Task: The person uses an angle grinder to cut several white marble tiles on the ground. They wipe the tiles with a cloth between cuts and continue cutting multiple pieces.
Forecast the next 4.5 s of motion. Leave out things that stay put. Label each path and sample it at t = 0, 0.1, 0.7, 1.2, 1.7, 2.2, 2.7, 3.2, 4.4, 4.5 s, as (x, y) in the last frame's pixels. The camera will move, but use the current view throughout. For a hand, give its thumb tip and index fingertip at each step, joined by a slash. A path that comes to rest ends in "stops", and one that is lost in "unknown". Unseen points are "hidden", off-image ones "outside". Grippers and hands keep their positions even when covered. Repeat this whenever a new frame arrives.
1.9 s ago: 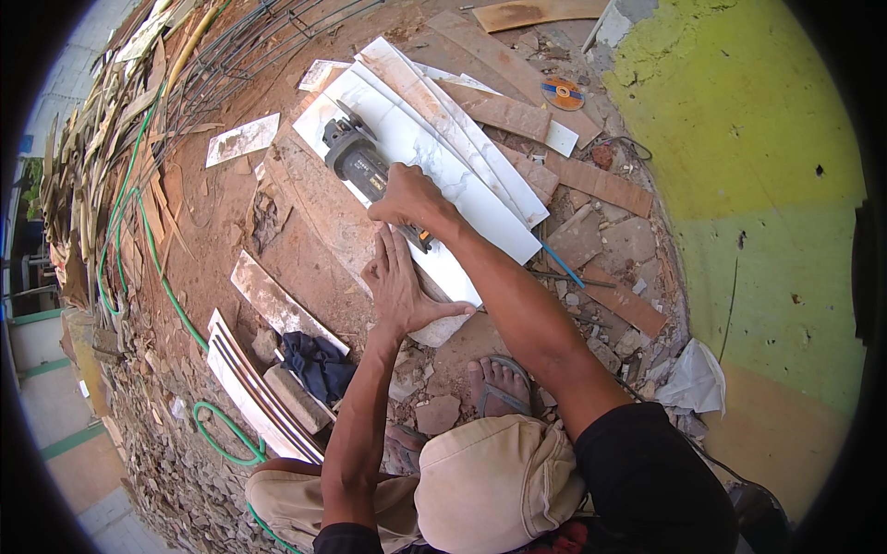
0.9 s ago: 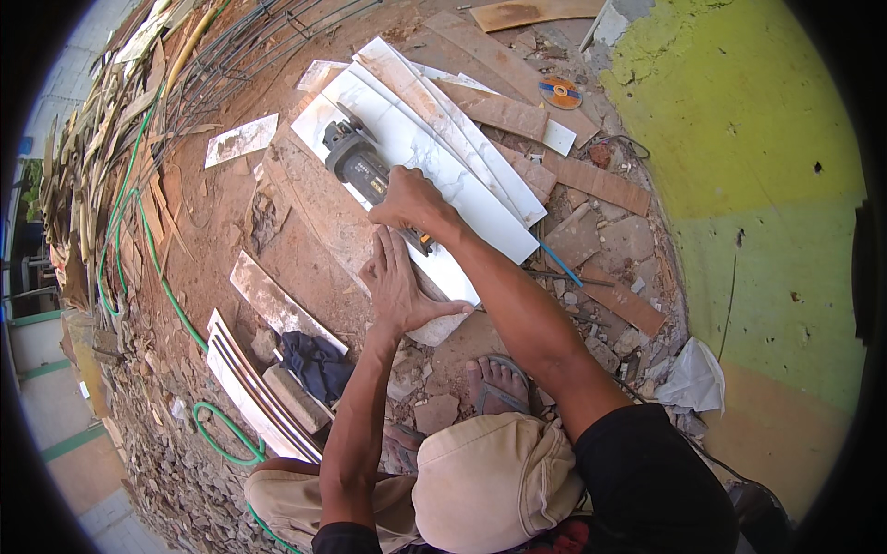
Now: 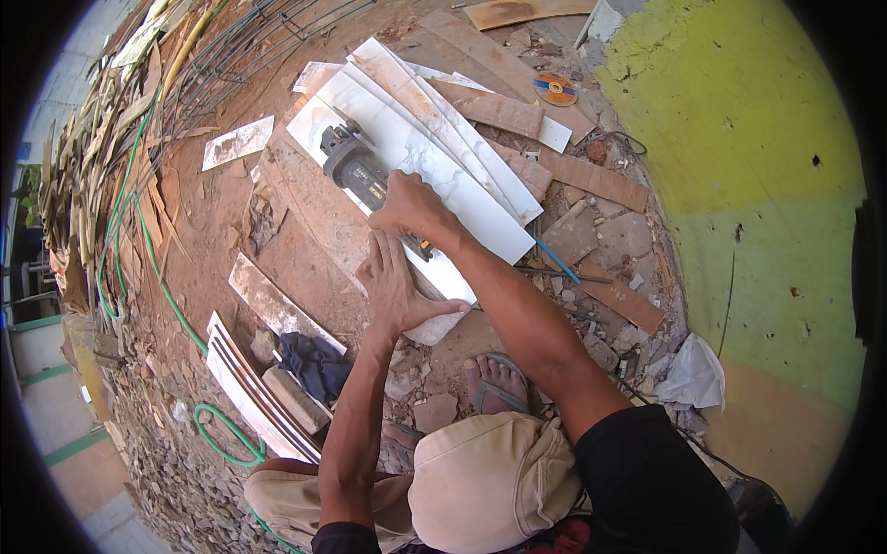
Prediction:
grey angle grinder: (366, 180) (366, 180) (367, 181) (369, 181) (371, 183) (373, 184) (378, 189) (377, 189) (380, 196) (380, 196)
right hand: (384, 221)/(400, 197) (385, 221)/(401, 198) (387, 225)/(403, 199) (387, 226)/(404, 200) (380, 228)/(407, 199) (378, 228)/(409, 199) (383, 232)/(413, 206) (384, 233)/(412, 206) (387, 238)/(415, 217) (387, 238)/(414, 217)

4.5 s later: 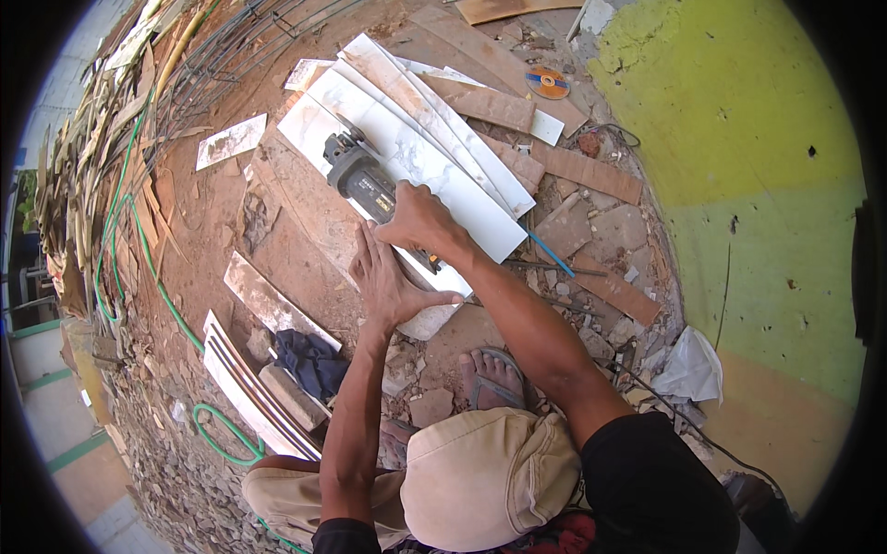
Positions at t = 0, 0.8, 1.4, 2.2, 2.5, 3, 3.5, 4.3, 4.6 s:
right hand: (379, 229)/(406, 207) (382, 226)/(410, 206) (383, 228)/(411, 208) (381, 231)/(414, 210) (383, 230)/(415, 209) (386, 231)/(418, 213) (391, 236)/(419, 218) (404, 241)/(422, 217) (405, 243)/(423, 218)

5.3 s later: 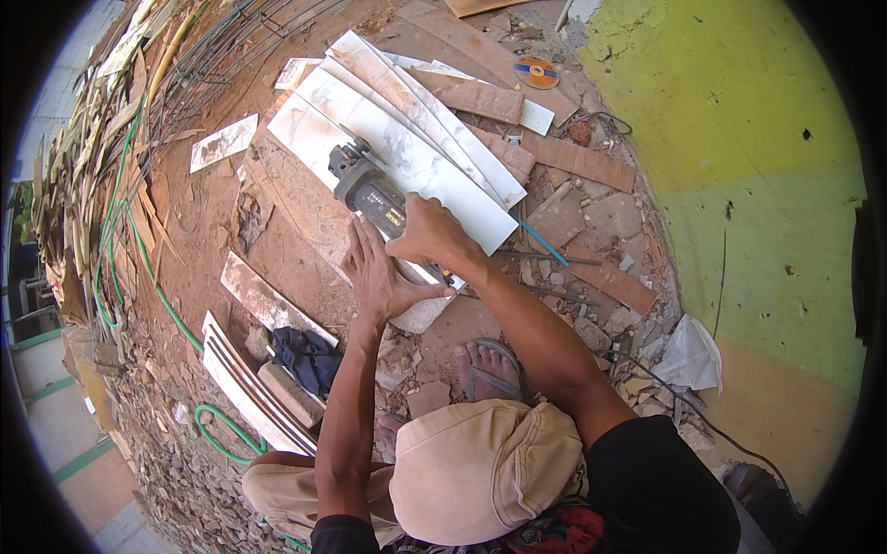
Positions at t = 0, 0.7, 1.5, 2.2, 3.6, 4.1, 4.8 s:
grey angle grinder: (378, 199) (381, 203) (384, 206) (387, 208) (395, 214) (409, 159) (462, 158)
left hand: (448, 297)/(365, 222) (445, 294)/(371, 221) (445, 295)/(361, 223) (443, 295)/(361, 224) (444, 294)/(363, 222) (463, 300)/(376, 231) (452, 298)/(380, 233)
right hand: (401, 245)/(416, 218) (406, 248)/(420, 221) (406, 253)/(423, 224) (413, 255)/(427, 227) (421, 260)/(432, 229) (416, 221)/(433, 193) (455, 218)/(473, 200)

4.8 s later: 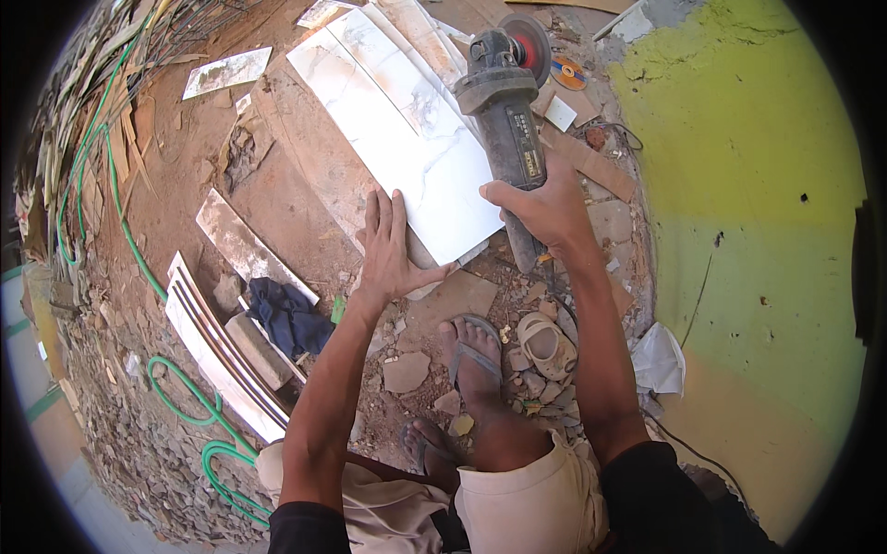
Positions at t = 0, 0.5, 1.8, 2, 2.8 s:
grey angle grinder: (510, 134) (521, 176) (414, 181) stops
left hand: (449, 269)/(390, 190) (452, 254)/(383, 172) (430, 253)/(385, 168) (429, 251)/(389, 175) (429, 249)/(392, 180)
right hand: (493, 190)/(507, 177) (500, 241)/(517, 218) (432, 233)/(445, 200) stops

